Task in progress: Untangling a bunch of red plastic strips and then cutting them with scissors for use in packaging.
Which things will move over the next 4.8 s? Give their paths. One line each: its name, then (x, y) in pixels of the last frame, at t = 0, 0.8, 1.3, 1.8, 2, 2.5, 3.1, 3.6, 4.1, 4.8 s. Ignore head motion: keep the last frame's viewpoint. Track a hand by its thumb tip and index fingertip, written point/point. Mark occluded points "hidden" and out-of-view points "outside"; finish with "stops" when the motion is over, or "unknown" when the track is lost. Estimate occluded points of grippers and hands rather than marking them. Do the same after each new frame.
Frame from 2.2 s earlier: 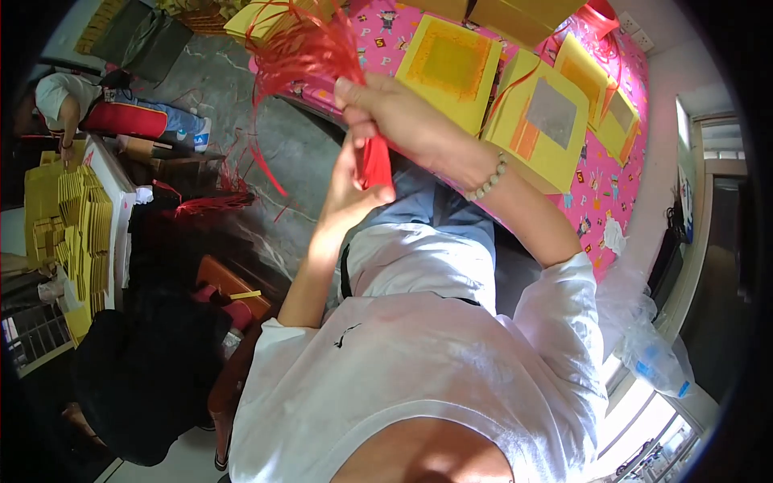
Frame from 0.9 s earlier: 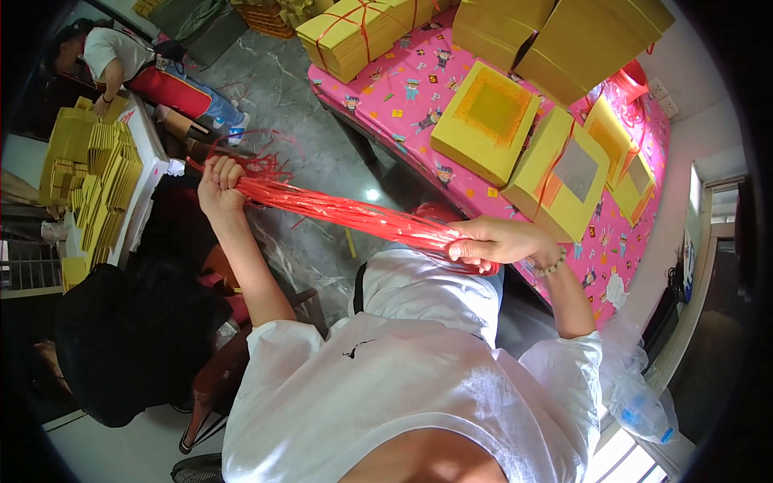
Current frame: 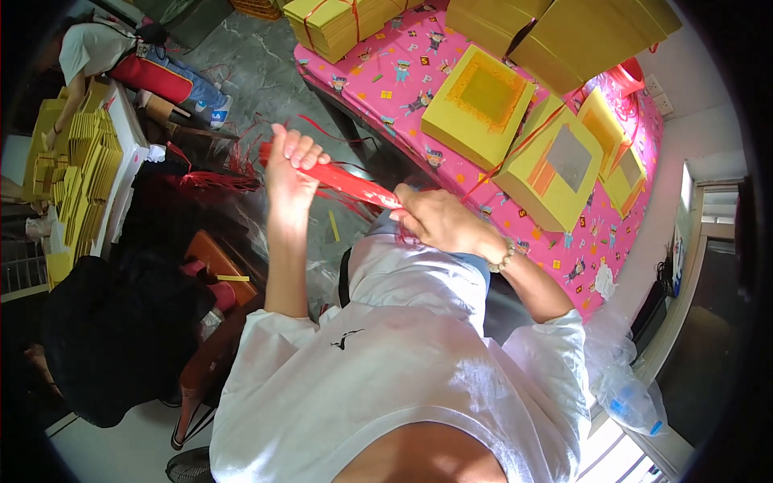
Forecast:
bunch of red plastic strips: (347, 182) (454, 167) (469, 172) (497, 153) (517, 137) (559, 145) (543, 138) (577, 117) (537, 120) (469, 133)
left hand: (275, 124)/(286, 154) (412, 211)/(405, 188) (421, 184)/(429, 172) (487, 168)/(493, 110) (519, 161)/(522, 106) (548, 162)/(560, 132) (543, 152)/(541, 150) (566, 136)/(572, 138) (536, 143)/(545, 122) (477, 26)/(490, 57)
right hand: (397, 216)/(410, 206) (493, 180)/(498, 166) (506, 182)/(508, 174) (540, 154)/(541, 148) (528, 141)/(530, 134) (589, 155)/(592, 151) (567, 161)/(570, 158) (654, 112)/(657, 107) (555, 134)/(555, 120) (478, 172)/(432, 189)

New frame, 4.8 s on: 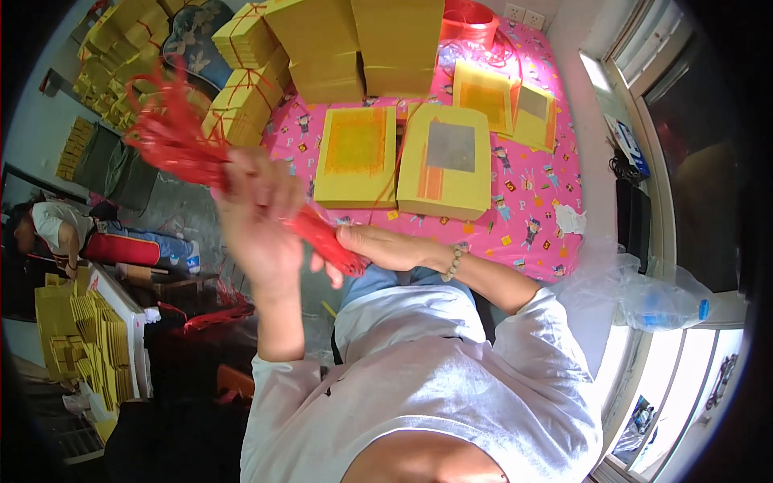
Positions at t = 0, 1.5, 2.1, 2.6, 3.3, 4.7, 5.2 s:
bunch of red plastic strips: (296, 217) (279, 265) (302, 261) (323, 257) (355, 233) (376, 209) (375, 173)
left hand: (225, 166)/(248, 175) (217, 287)/(214, 299) (277, 286)/(279, 262) (334, 274)/(300, 213) (360, 267)/(325, 204) (385, 213)/(379, 196) (365, 199)/(367, 189)
right hand: (338, 231)/(325, 260) (345, 256)/(360, 251) (327, 272)/(338, 264) (340, 264)/(353, 251) (377, 234)/(384, 220) (393, 199)/(391, 193) (410, 100)/(409, 97)

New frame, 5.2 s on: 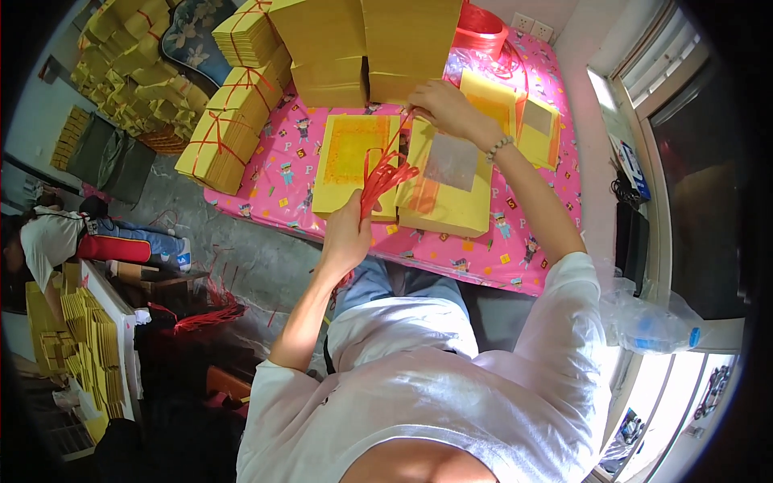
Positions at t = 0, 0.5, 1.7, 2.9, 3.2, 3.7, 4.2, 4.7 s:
bunch of red plastic strips: (377, 187) (379, 180) (323, 201) (274, 262) (267, 249) (246, 240) (257, 220) (206, 260)
left hand: (366, 215)/(368, 204) (371, 202)/(373, 190) (329, 204)/(354, 215) (231, 266)/(197, 251) (309, 294)/(293, 286) (317, 255)/(301, 238) (343, 267)/(317, 244) (203, 247)/(246, 261)
right hand: (416, 113)/(415, 109) (434, 83)/(429, 75) (365, 240)/(367, 225) (300, 268)/(313, 258) (283, 257)/(295, 250) (253, 263)/(262, 257) (249, 240)/(264, 245) (254, 283)/(250, 267)

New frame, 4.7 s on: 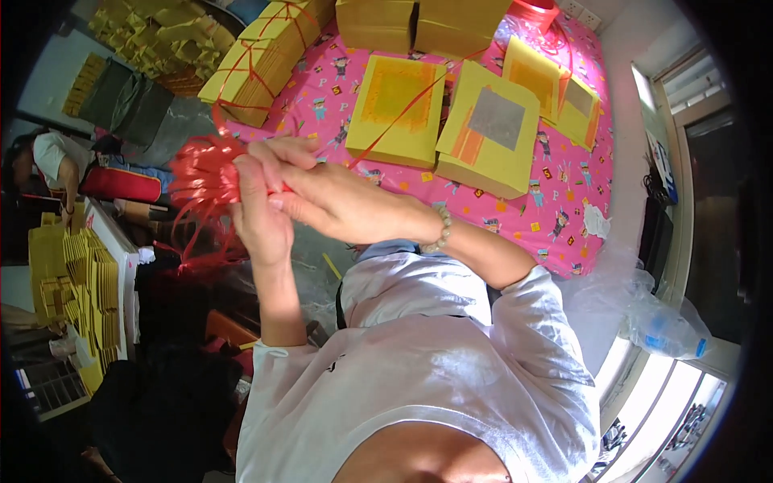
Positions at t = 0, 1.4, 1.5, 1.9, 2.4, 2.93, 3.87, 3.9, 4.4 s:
bunch of red plastic strips: (230, 179) (390, 225) (387, 227) (407, 244) (427, 245) (437, 246) (455, 227) (456, 226) (450, 219)
left hand: (230, 160)/(277, 182) (374, 228)/(346, 175) (400, 233)/(387, 179) (349, 251)/(352, 243) (437, 263)/(441, 220) (410, 267)/(409, 237) (458, 240)/(462, 222) (456, 233)/(461, 224) (469, 244)/(462, 228)
right hand: (282, 209)/(277, 193) (401, 236)/(412, 225) (394, 239)/(406, 225) (460, 258)/(471, 242) (447, 253)/(456, 236) (491, 243)/(492, 231) (481, 228)/(479, 219) (482, 226)/(480, 217) (478, 224)/(473, 209)

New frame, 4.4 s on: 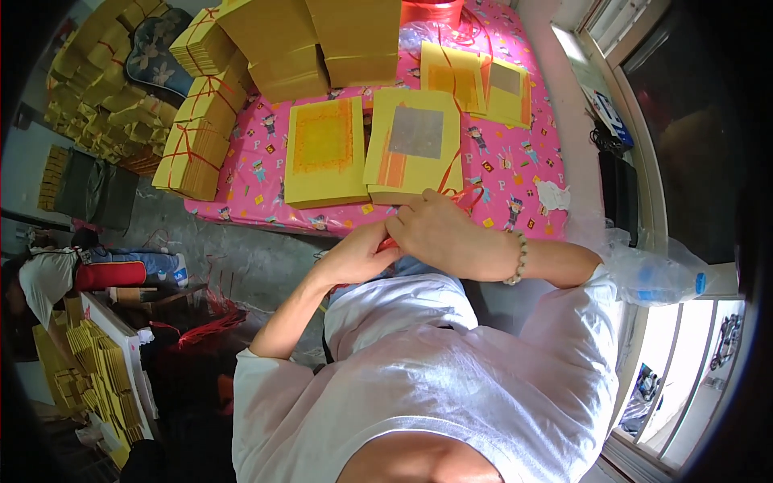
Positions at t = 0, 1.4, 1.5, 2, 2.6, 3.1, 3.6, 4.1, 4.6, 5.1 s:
bunch of red plastic strips: (389, 244) (372, 182) (371, 187) (236, 268) (297, 290) (328, 296) (326, 268) (372, 281) (385, 271) (394, 267)
left hand: (413, 262)/(406, 247) (384, 197)/(388, 181) (374, 201)/(378, 179) (123, 215)/(145, 234) (172, 285)/(182, 288) (340, 300)/(330, 272) (242, 323)/(246, 314) (374, 289)/(375, 281) (365, 297)/(355, 266) (340, 296)/(341, 306)
right hand: (416, 241)/(406, 228) (387, 152)/(360, 147) (388, 158)/(354, 156) (344, 291)/(326, 309) (391, 264)/(409, 260) (340, 307)/(349, 288) (427, 252)/(435, 237) (390, 285)/(393, 267) (424, 264)/(422, 254) (469, 248)/(459, 244)

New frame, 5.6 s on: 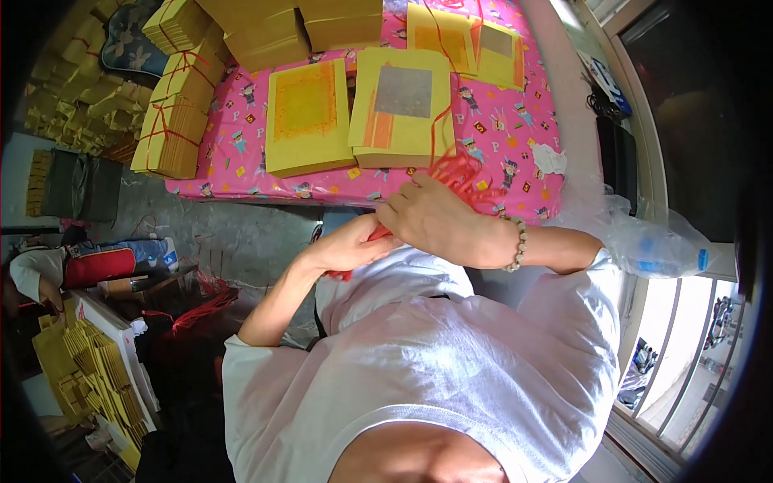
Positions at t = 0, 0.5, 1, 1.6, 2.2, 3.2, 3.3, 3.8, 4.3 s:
bunch of red plastic strips: (382, 232) (373, 241) (358, 183) (378, 142) (274, 162) (249, 240) (236, 234) (192, 243) (226, 251)
left hand: (403, 250)/(402, 243) (396, 263)/(399, 246) (360, 205)/(369, 216) (393, 160)/(385, 131) (296, 162)/(317, 174) (130, 208)/(134, 218) (124, 208)/(132, 217) (94, 284)/(105, 276) (167, 259)/(182, 255)
right hand: (408, 224)/(403, 214) (410, 231)/(401, 222) (431, 134)/(428, 119) (394, 121)/(381, 109) (406, 198)/(398, 193) (346, 245)/(359, 257) (322, 237)/(330, 235) (275, 173)/(276, 166) (271, 208)/(276, 201)

